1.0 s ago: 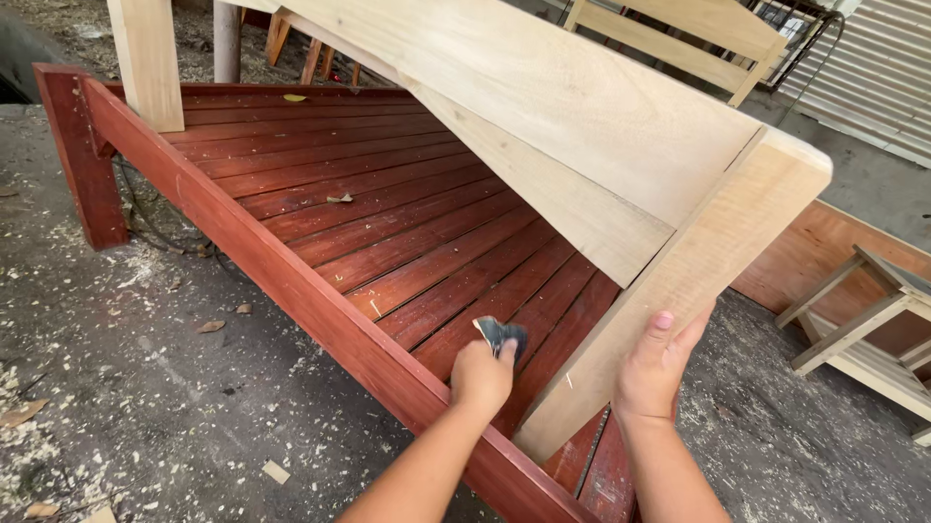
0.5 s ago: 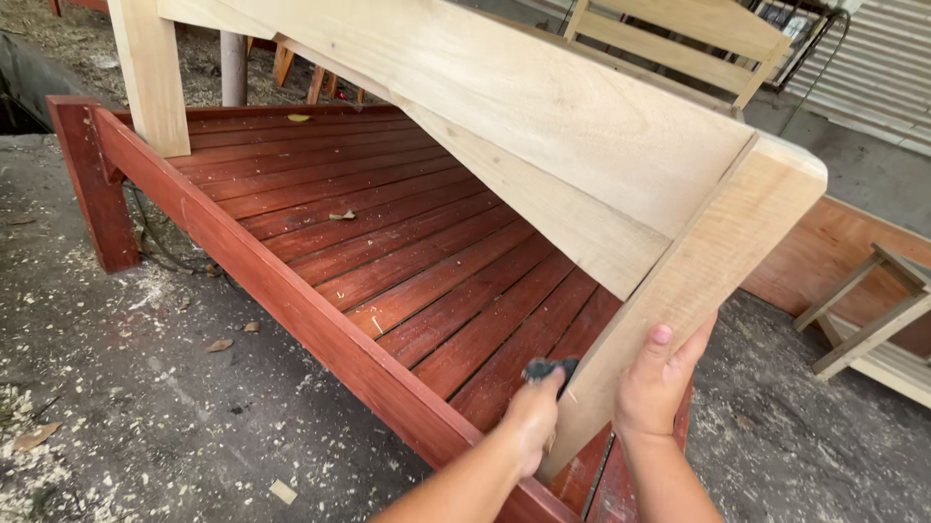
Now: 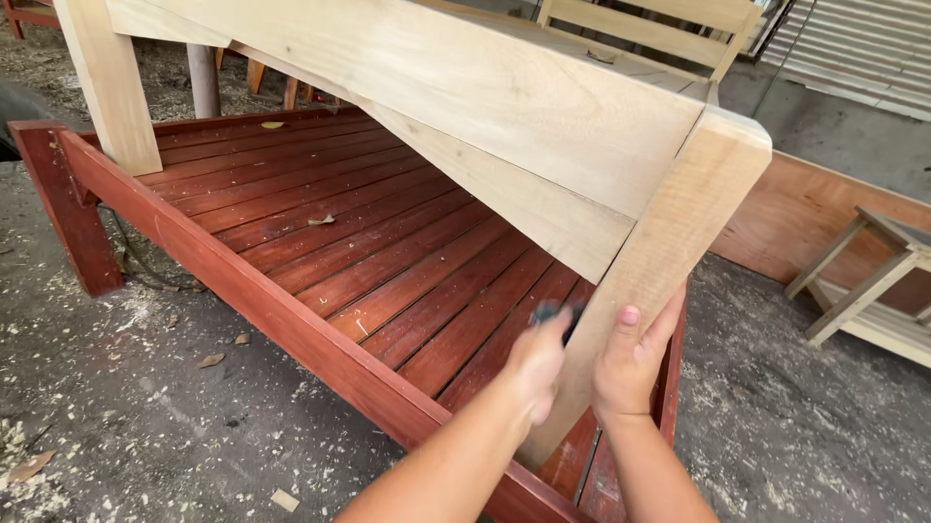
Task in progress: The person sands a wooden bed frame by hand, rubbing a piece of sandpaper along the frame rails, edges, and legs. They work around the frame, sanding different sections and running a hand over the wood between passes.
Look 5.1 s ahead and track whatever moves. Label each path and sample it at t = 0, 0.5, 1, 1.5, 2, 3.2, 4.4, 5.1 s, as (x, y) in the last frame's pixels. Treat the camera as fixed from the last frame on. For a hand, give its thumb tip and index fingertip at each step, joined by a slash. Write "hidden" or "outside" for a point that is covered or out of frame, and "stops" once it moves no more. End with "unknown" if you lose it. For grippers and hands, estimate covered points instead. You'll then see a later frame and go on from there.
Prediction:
dark piece of sandpaper: (553, 315) (558, 298) (508, 416) (547, 333) (558, 297) (552, 296) (539, 331) (522, 365)
left hand: (562, 319)/(568, 329) (573, 310)/(592, 323) (551, 391)/(550, 401) (552, 354)/(544, 363) (559, 321)/(577, 332) (560, 315)/(578, 317) (561, 332)/(575, 343) (550, 342)/(568, 355)
right hand: (633, 300)/(681, 265) (632, 291)/(685, 253) stops

